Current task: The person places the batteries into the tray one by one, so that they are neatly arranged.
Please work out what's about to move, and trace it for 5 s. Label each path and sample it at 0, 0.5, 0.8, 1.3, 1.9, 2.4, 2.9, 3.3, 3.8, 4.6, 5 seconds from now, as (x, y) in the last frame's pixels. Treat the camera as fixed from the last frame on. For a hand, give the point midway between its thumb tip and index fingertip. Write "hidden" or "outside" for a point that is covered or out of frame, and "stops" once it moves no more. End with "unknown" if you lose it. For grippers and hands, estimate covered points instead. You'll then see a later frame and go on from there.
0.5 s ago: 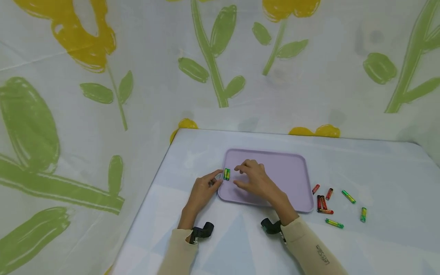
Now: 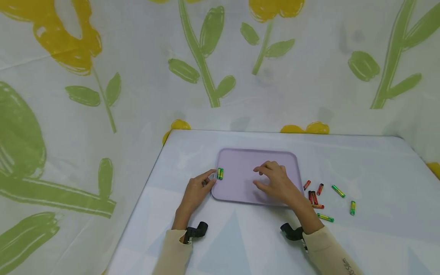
green and yellow battery: (338, 191) (338, 191) (338, 191) (338, 191) (342, 187) (338, 186) (333, 183) (313, 181) (290, 183) (256, 177) (243, 175)
right hand: (253, 179) (275, 185) (300, 184) (340, 185) (341, 189) (338, 188) (333, 186) (313, 184) (288, 186) (255, 181) (241, 179)

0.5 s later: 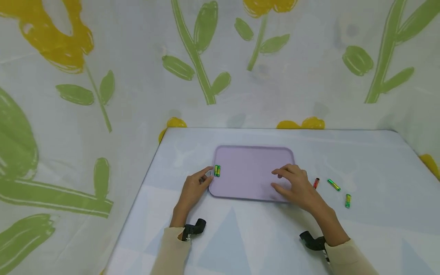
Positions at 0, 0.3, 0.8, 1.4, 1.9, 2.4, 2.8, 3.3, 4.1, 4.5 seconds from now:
green and yellow battery: (333, 185) (333, 185) (333, 185) (337, 182) (334, 181) (329, 178) (309, 176) (286, 179) (253, 175) (239, 172)
right hand: (272, 182) (296, 180) (336, 180) (337, 184) (333, 183) (329, 181) (309, 179) (285, 182) (251, 178) (238, 176)

